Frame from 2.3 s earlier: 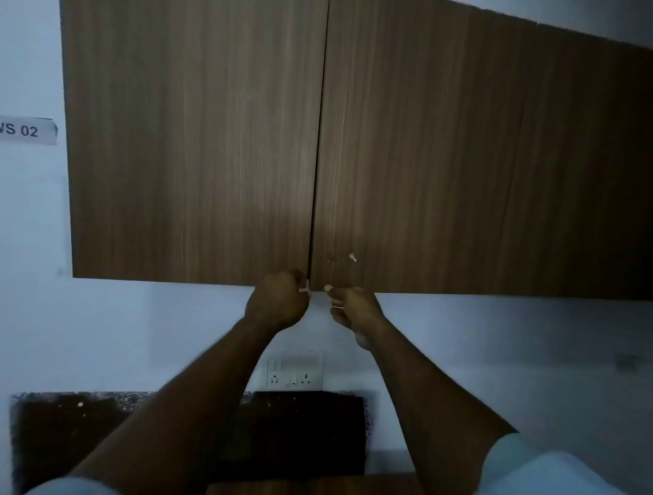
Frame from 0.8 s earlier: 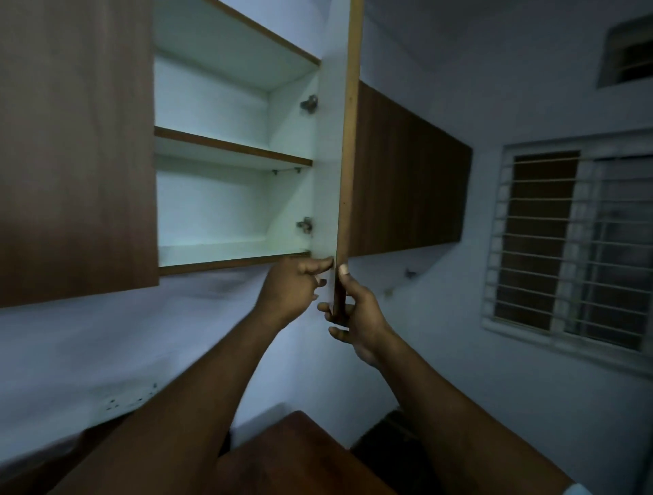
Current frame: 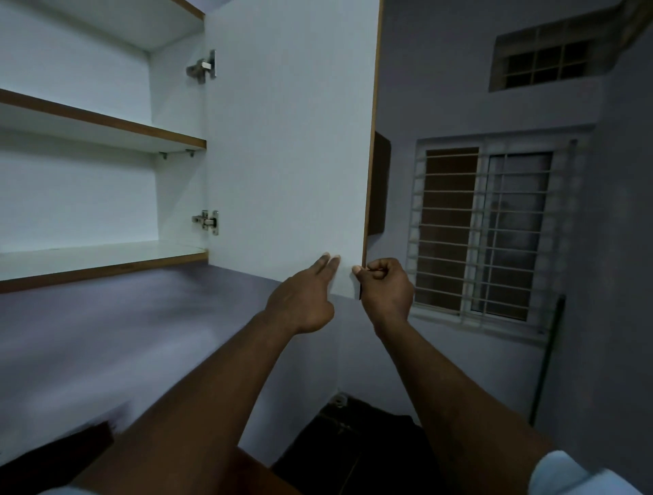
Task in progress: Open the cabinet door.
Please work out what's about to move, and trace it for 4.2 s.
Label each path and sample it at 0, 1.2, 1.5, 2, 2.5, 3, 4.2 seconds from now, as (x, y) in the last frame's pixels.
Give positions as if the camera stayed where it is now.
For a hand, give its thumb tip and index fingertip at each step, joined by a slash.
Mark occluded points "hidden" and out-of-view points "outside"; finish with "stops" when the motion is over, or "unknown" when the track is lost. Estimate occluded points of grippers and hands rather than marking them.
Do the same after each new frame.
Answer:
wooden cabinet door: (291, 138) (224, 195) stops
left hand: (327, 303)/(337, 253) (124, 329)/(121, 280) outside outside outside unknown
right hand: (357, 266)/(368, 269) (147, 319)/(158, 311) (45, 317)/(62, 303) outside outside unknown

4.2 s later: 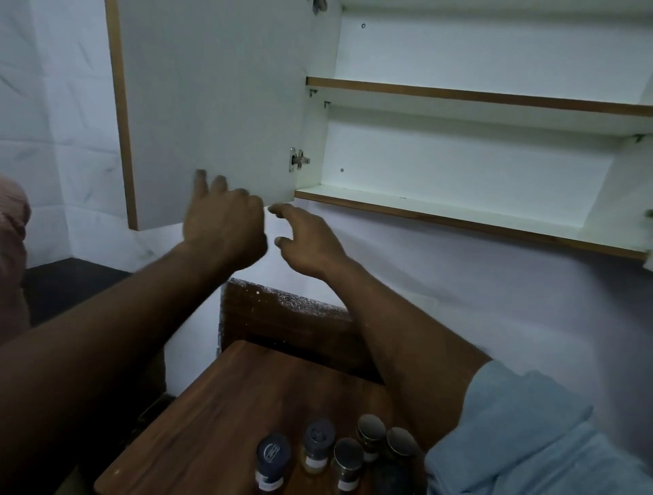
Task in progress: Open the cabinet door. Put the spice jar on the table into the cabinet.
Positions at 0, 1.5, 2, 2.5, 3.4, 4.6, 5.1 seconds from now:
wooden cabinet door: (209, 102) hidden hidden (242, 132) stops
grey-lidded jar with dark spice and spoon: (271, 461) hidden hidden (350, 269) (337, 170) (330, 172) (330, 172)
left hand: (260, 234)/(246, 216) (293, 458)/(290, 427) unknown
right hand: (277, 240)/(274, 208) (304, 453)/(307, 429) unknown

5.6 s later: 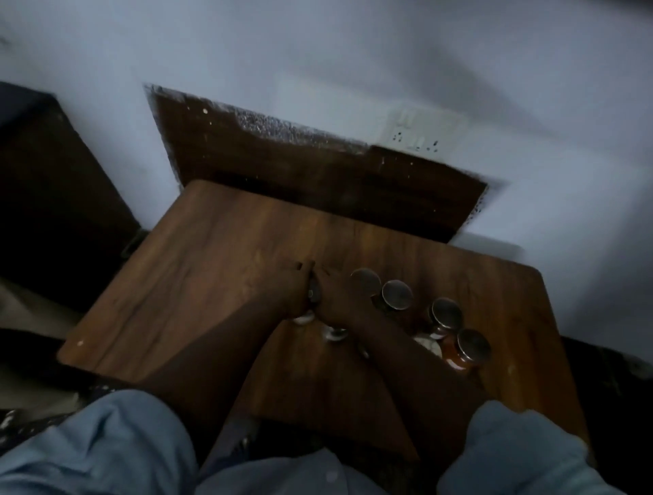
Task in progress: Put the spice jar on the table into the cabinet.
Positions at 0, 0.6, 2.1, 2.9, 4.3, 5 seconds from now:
grey-lidded jar with yellow spice and spoon: (310, 297) (312, 287) outside outside hidden hidden
steel-lidded jar with dark spice: (334, 332) hidden hidden hidden (348, 320) (369, 287)
left hand: (315, 300)/(308, 257) (320, 294)/(306, 268) outside outside (348, 310)/(346, 288) (372, 289)/(349, 272)
right hand: (312, 301)/(314, 276) (325, 304)/(326, 295) outside outside (341, 316)/(344, 294) (340, 308)/(368, 269)

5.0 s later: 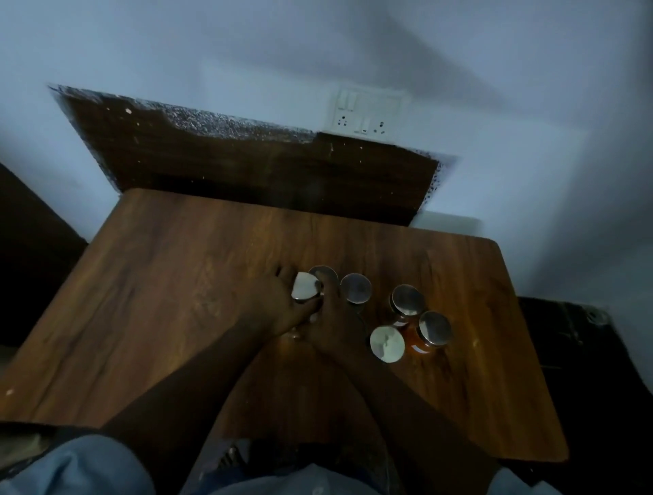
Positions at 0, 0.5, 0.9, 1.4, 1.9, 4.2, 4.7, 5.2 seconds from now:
steel-lidded jar with dark spice: (305, 297) (313, 77) outside outside outside hidden hidden outside
steel-lidded jar with brown sticks: (323, 276) (323, 276) hidden hidden hidden (333, 283) (329, 190) outside
left hand: (321, 292)/(299, 275) (300, 73)/(301, 73) outside outside outside (333, 299)/(334, 272) (351, 181)/(314, 158) outside
right hand: (290, 317)/(316, 270) (294, 114)/(340, 59) outside outside outside (330, 300)/(332, 291) unknown

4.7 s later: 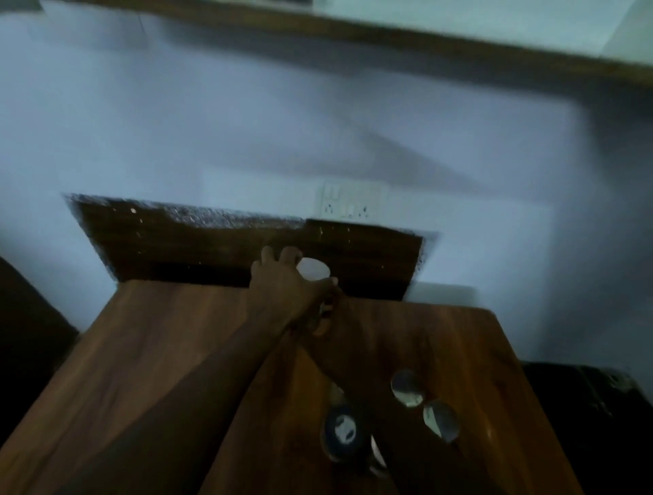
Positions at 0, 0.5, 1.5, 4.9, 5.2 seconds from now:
steel-lidded jar with brown sticks: (314, 289) (339, 22) outside outside outside
grey-lidded jar with sticker on lid: (344, 433) hidden hidden (388, 104) outside
left hand: (335, 279)/(299, 257) outside outside (405, 143)/(365, 90) outside

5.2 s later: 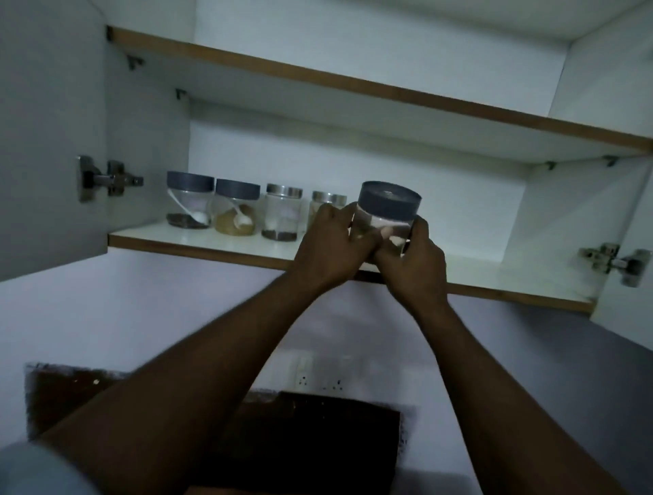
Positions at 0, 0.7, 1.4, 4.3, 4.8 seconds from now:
grey-lidded jar with sticker on lid: (384, 219) (370, 225) (365, 224) (362, 232) (362, 232)
steel-lidded jar with greenish spice: hidden hidden hidden outside (398, 369)
left hand: (387, 226)/(372, 211) (357, 239)/(356, 246) (358, 249)/(355, 250) outside/(338, 485) (388, 362)/(382, 343)
right hand: (378, 242)/(397, 230) (358, 241)/(386, 226) (357, 236)/(382, 234) unknown

